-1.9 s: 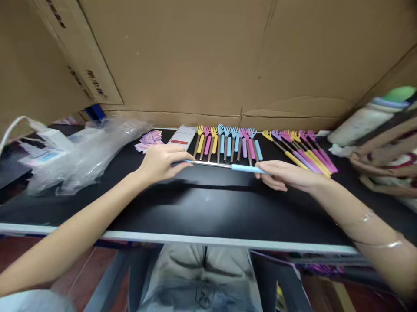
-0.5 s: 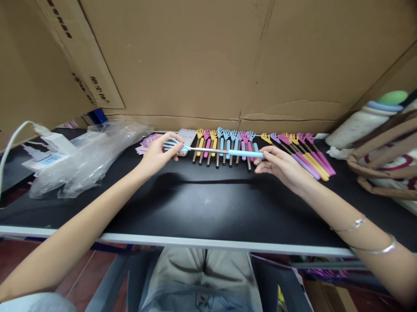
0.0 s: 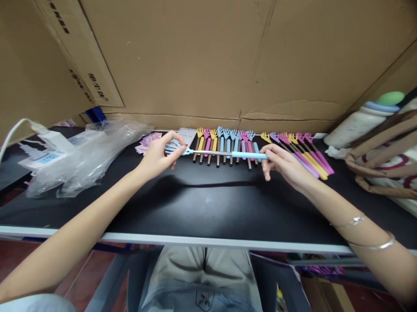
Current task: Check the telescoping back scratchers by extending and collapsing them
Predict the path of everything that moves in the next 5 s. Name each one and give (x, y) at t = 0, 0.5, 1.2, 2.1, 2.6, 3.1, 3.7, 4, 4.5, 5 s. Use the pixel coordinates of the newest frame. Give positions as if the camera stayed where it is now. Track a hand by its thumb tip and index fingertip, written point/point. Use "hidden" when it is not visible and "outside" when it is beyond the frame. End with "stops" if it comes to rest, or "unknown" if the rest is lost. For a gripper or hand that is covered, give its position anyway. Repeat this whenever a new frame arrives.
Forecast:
light blue telescoping back scratcher: (220, 153) (221, 154) (222, 157) (221, 165) (224, 162) (226, 163) (225, 165) (224, 167) (223, 169) (224, 166)
left hand: (187, 147)/(182, 148) (188, 149)/(183, 148) (190, 152)/(183, 153) (194, 159)/(191, 159) (196, 160)/(190, 155) (197, 164)/(193, 161) stops
right hand: (263, 152)/(261, 154) (264, 150)/(260, 158) (257, 159)/(261, 164) (253, 164)/(258, 179) (252, 163)/(257, 170) (256, 164)/(259, 167) (253, 166)/(257, 175) (253, 166)/(258, 178) (251, 168)/(255, 181) (251, 164)/(254, 176)

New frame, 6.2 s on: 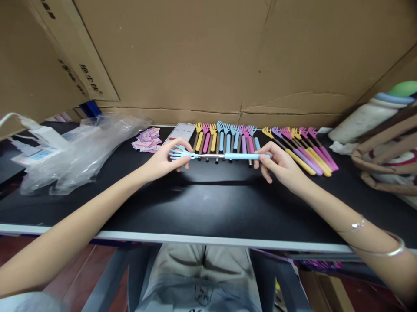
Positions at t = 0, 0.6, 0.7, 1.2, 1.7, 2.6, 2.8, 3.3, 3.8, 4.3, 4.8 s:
light blue telescoping back scratcher: (220, 156) (220, 159) (219, 160) (220, 161) (219, 154) (218, 161) (219, 161) (219, 159) (225, 169) (224, 178) (226, 173)
left hand: (193, 158)/(189, 153) (194, 162)/(190, 157) (194, 162)/(190, 157) (196, 164)/(192, 158) (196, 155)/(191, 151) (196, 162)/(191, 158) (196, 161)/(191, 157) (196, 158)/(194, 154) (205, 167)/(203, 166) (207, 179)/(206, 176) (214, 170)/(206, 172)
right hand: (258, 155)/(258, 156) (256, 158)/(260, 163) (255, 160)/(260, 165) (254, 159)/(260, 167) (256, 155)/(255, 156) (254, 161)/(249, 173) (254, 161)/(250, 173) (250, 162)/(250, 170) (244, 176)/(240, 174) (238, 179)/(227, 171) (225, 175)/(224, 172)

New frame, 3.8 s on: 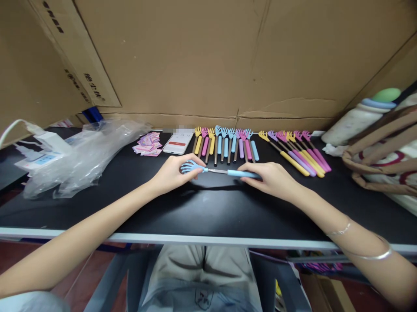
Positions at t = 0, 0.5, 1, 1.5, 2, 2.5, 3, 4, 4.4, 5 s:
light blue telescoping back scratcher: (223, 172) (222, 180) (224, 175) (227, 160) (229, 157) (232, 153) (232, 153) (225, 171) (224, 161) (233, 152)
left hand: (204, 170)/(202, 168) (206, 181)/(206, 178) (213, 173)/(205, 174) (185, 157)/(175, 158) (144, 153)/(137, 155) (134, 147)/(129, 149) (131, 148)/(129, 149) (207, 165)/(203, 173) (179, 160)/(171, 162) (130, 146)/(120, 149)
right hand: (242, 178)/(237, 176) (235, 181)/(226, 173) (223, 177)/(222, 174) (260, 162)/(269, 163) (311, 160)/(316, 164) (326, 159)/(329, 162) (325, 162)/(328, 163) (230, 171)/(233, 173) (258, 165)/(266, 166) unknown

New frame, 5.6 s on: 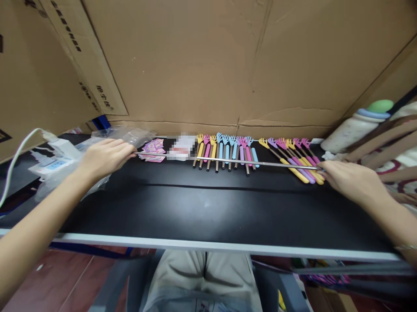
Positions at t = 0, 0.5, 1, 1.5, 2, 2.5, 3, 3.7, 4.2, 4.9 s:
light blue telescoping back scratcher: (231, 161) (228, 174) (226, 186) (230, 189) (226, 163) (227, 163) (225, 157) (226, 188) (231, 170) (231, 166)
left hand: (136, 153)/(129, 152) (185, 167)/(178, 171) (217, 184)/(209, 189) (217, 185)/(207, 187) (128, 157)/(114, 161) (121, 154)/(113, 156) (135, 146)/(128, 151) (213, 183)/(205, 190) (171, 165)/(163, 167) (130, 160)/(127, 160)
right hand: (321, 169)/(322, 170) (261, 177)/(265, 179) (230, 187)/(235, 189) (232, 187)/(237, 189) (318, 171)/(320, 172) (325, 171)/(330, 170) (307, 164)/(311, 165) (230, 186)/(237, 191) (281, 175)/(285, 175) (327, 174)/(331, 173)

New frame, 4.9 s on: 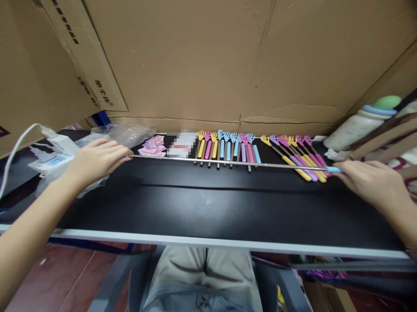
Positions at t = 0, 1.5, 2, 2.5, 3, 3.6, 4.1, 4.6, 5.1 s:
light blue telescoping back scratcher: (233, 163) (230, 182) (235, 174) (235, 167) (232, 160) (223, 183) (235, 177) (234, 160) (236, 158)
left hand: (131, 156)/(127, 156) (219, 181)/(212, 185) (201, 169)/(192, 172) (137, 159)/(130, 162) (138, 154)/(133, 157) (213, 178)/(205, 183) (206, 173)/(197, 176) (130, 149)/(122, 151) (133, 147)/(128, 146)
right hand: (330, 172)/(334, 172) (237, 182)/(237, 183) (260, 175)/(267, 178) (324, 174)/(327, 177) (313, 170)/(316, 173) (227, 180)/(232, 184) (248, 178)/(256, 178) (336, 166)/(343, 171) (330, 169)/(334, 169)

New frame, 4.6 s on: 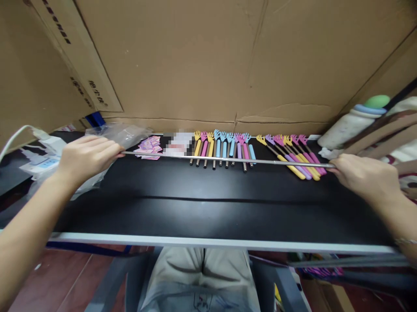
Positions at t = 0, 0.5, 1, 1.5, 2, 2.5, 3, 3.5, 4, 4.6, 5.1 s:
light blue telescoping back scratcher: (230, 159) (231, 157) (231, 157) (225, 174) (222, 181) (229, 166) (229, 164) (227, 167) (222, 178) (227, 169) (233, 164)
left hand: (125, 149)/(117, 152) (128, 148)/(122, 147) (138, 149)/(131, 153) (198, 167)/(190, 174) (211, 178)/(203, 183) (151, 157)/(145, 158) (126, 158)/(119, 161) (147, 162)/(143, 165) (210, 176)/(202, 180) (171, 163)/(161, 166) (124, 155)/(115, 159)
right hand: (329, 164)/(336, 168) (324, 166)/(328, 166) (312, 163)/(317, 164) (241, 176)/(248, 179) (226, 183)/(233, 183) (298, 173)/(302, 172) (319, 172)/(325, 170) (297, 173)/(299, 171) (225, 180)/(232, 182) (272, 173)/(276, 171) (330, 164)/(334, 164)

